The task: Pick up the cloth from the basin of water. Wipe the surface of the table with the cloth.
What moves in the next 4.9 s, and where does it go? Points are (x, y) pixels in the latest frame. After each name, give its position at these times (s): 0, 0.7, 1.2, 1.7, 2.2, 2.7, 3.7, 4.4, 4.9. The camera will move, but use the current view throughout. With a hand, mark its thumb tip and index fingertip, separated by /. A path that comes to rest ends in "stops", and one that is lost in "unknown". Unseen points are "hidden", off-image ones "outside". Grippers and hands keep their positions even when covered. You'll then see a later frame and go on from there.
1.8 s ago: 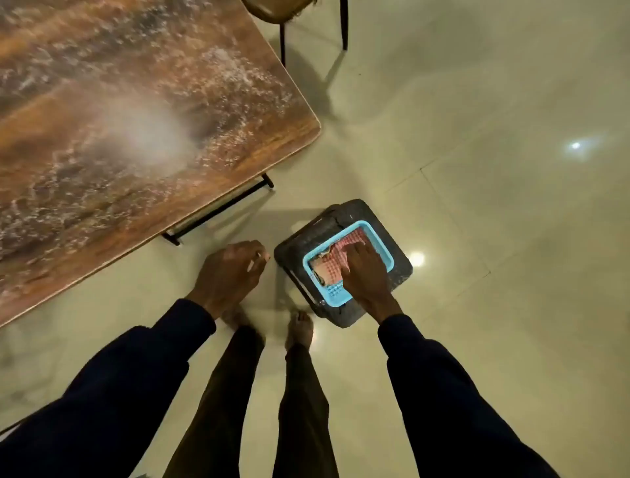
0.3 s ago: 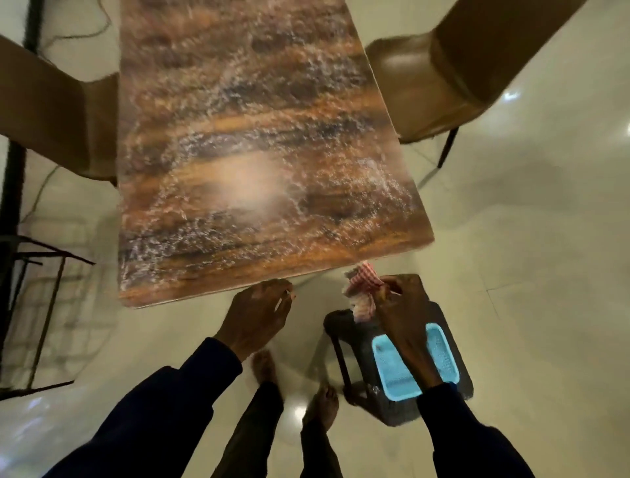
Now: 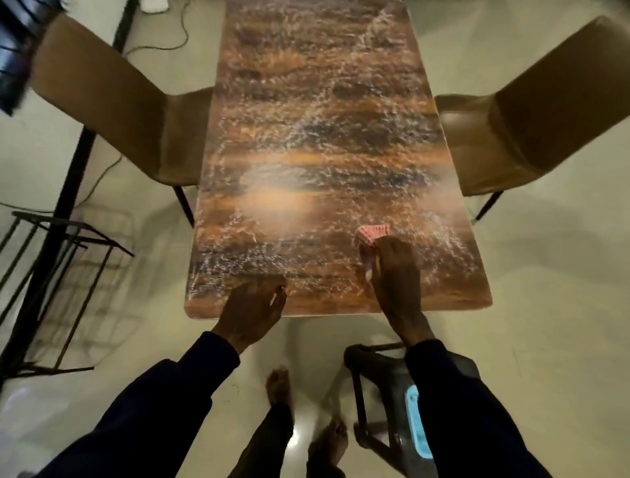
red and white checked cloth: (372, 239) (323, 266) (296, 245) (255, 250) (227, 254) (239, 252) (247, 239) (269, 278) (203, 300)
left hand: (281, 289)/(285, 282) (261, 293)/(262, 291) (229, 312)/(229, 311) (189, 316)/(188, 321) (172, 319)/(174, 307) (174, 304)/(194, 306) (201, 306)/(223, 313) (223, 313)/(250, 310) (190, 331)/(224, 321)
right hand: (378, 262)/(379, 249) (320, 277)/(318, 252) (293, 258)/(290, 233) (253, 266)/(243, 243) (224, 268)/(216, 246) (235, 266)/(228, 245) (243, 250)/(236, 230) (259, 301)/(246, 282) (197, 321)/(183, 303)

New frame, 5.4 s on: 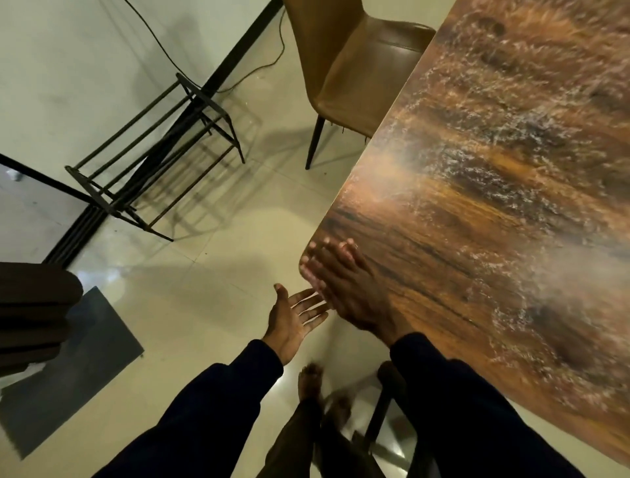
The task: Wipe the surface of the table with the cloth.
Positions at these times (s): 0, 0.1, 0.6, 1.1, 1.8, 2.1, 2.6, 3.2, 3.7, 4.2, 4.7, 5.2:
red and white checked cloth: (326, 260) (363, 237) (456, 258) (484, 293) (569, 367) (504, 373) (586, 409) outside outside outside outside (617, 322)
left hand: (278, 282)/(313, 294) (291, 282)/(325, 295) (352, 302)/(366, 309) (414, 337)/(424, 344) (445, 353)/(455, 353) (441, 352)/(457, 357) (537, 417)/(545, 413) (566, 424)/(588, 431) (586, 451)/(594, 444) (595, 461)/(596, 442) (627, 455)/(615, 436) (614, 451)/(602, 432)
right hand: (319, 286)/(308, 260) (350, 255)/(351, 229) (441, 264)/(453, 237) (464, 303)/(471, 273) (552, 386)/(545, 350) (500, 390)/(486, 358) (585, 436)/(558, 399) outside/(623, 386) outside/(618, 355) outside/(613, 346) outside/(603, 327) (626, 342)/(590, 322)

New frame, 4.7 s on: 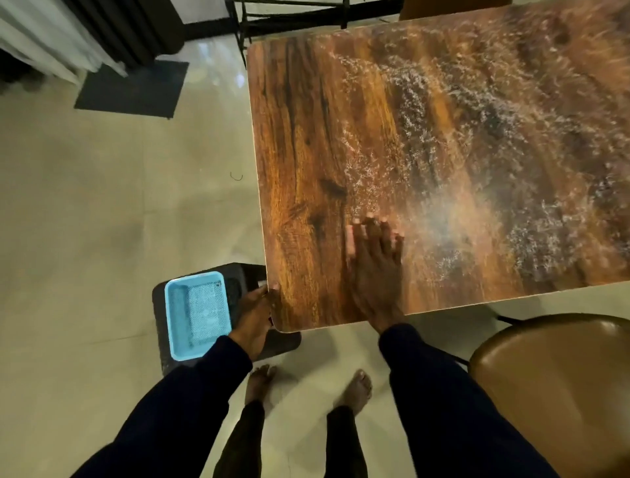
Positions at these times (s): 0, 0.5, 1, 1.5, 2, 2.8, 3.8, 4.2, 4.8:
red and white checked cloth: (369, 239) (369, 228) (300, 261) (316, 210) (341, 166) (375, 119) (369, 138) (344, 228) (335, 263)
left hand: (276, 282)/(289, 284) (276, 284)/(288, 284) (234, 275)/(262, 271) (254, 245)/(255, 251) (279, 218)/(266, 212) (275, 211)/(265, 206) (276, 210)/(267, 201) (268, 215)/(273, 214) (258, 253)/(277, 256)
right hand: (354, 248)/(357, 222) (358, 238)/(354, 212) (285, 290)/(278, 259) (303, 233)/(302, 206) (330, 178)/(325, 158) (365, 126)/(360, 108) (353, 134)/(362, 135) (336, 239)/(326, 222) (328, 287)/(317, 260)

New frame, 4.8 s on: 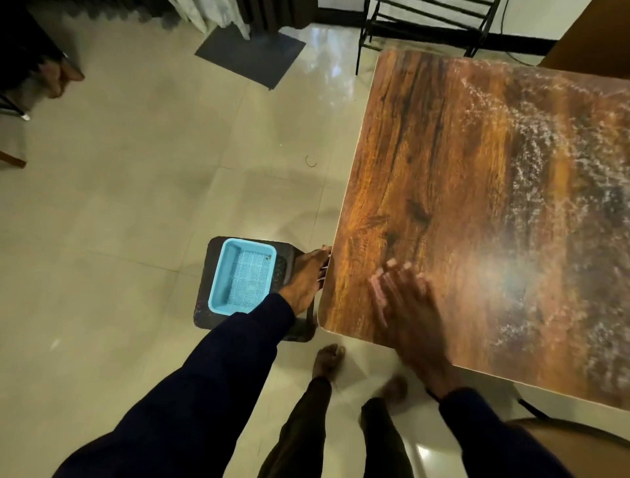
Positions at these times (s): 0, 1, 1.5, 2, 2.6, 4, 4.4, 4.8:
red and white checked cloth: (396, 286) (416, 311) (477, 322) (516, 331) (550, 310) (494, 239) (488, 237) (520, 194)
left hand: (327, 247)/(340, 257) (337, 290)/(327, 278) (374, 297)/(366, 278) (413, 302)/(411, 283) (431, 296)/(434, 278) (447, 289)/(435, 274) (445, 274)/(434, 260) (440, 262)/(432, 249)
right hand: (381, 306)/(379, 276) (412, 324)/(404, 294) (464, 336)/(462, 304) (502, 343)/(505, 311) (538, 314)/(544, 288) (486, 252)/(481, 225) (477, 250)/(480, 222) (508, 199)/(512, 178)

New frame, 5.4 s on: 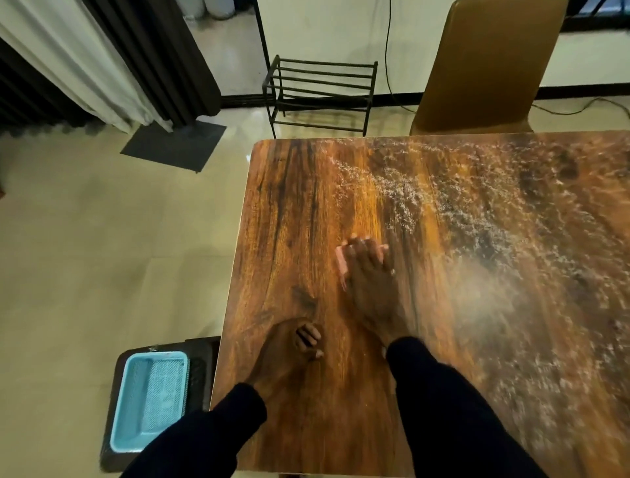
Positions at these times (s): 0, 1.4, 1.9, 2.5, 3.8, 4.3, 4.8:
red and white checked cloth: (358, 258) (284, 390) (421, 407) (507, 389) (465, 406) (427, 406) (419, 375)
left hand: (324, 353)/(319, 343) (186, 452)/(193, 457) (274, 459)/(277, 457) (389, 444)/(391, 443) (390, 344)/(390, 341) (383, 299)/(387, 298) (372, 291)/(377, 290)
right hand: (350, 268)/(349, 244) (264, 405)/(275, 368) (403, 418)/(416, 381) (486, 397)/(491, 364) (456, 433)/(447, 391) (414, 438)/(406, 390) (402, 405)/(398, 361)

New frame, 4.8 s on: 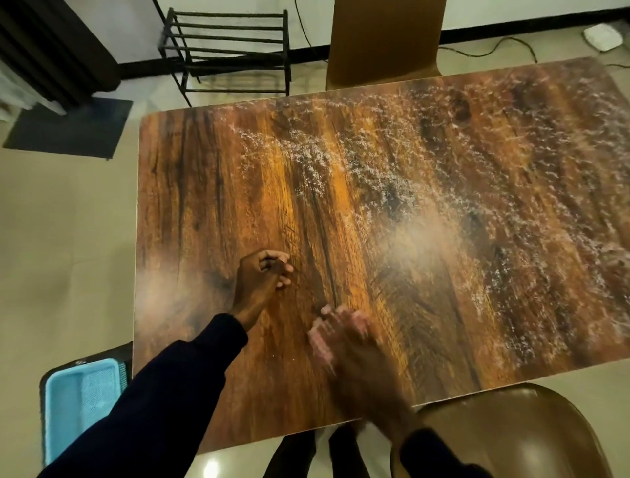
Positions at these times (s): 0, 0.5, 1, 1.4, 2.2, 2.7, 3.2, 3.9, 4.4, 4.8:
red and white checked cloth: (336, 331) (361, 264) (319, 264) (375, 290) (309, 366) (266, 415) (287, 416) (487, 352) (535, 345) (543, 345)
left hand: (282, 261)/(287, 259) (304, 262)/(308, 264) (290, 271)/(295, 270) (324, 308)/(326, 306) (232, 376)/(241, 379) outside (242, 467)/(253, 474) (383, 416)/(393, 413) (430, 396)/(433, 394) (443, 396)/(446, 389)
right hand: (322, 362)/(315, 323) (350, 284)/(346, 253) (310, 287)/(298, 259) (362, 315)/(360, 280) (307, 392)/(289, 361) (272, 432)/(242, 416) (290, 434)/(263, 417) (475, 362)/(463, 327) (526, 355)/(511, 321) (535, 360)/(521, 324)

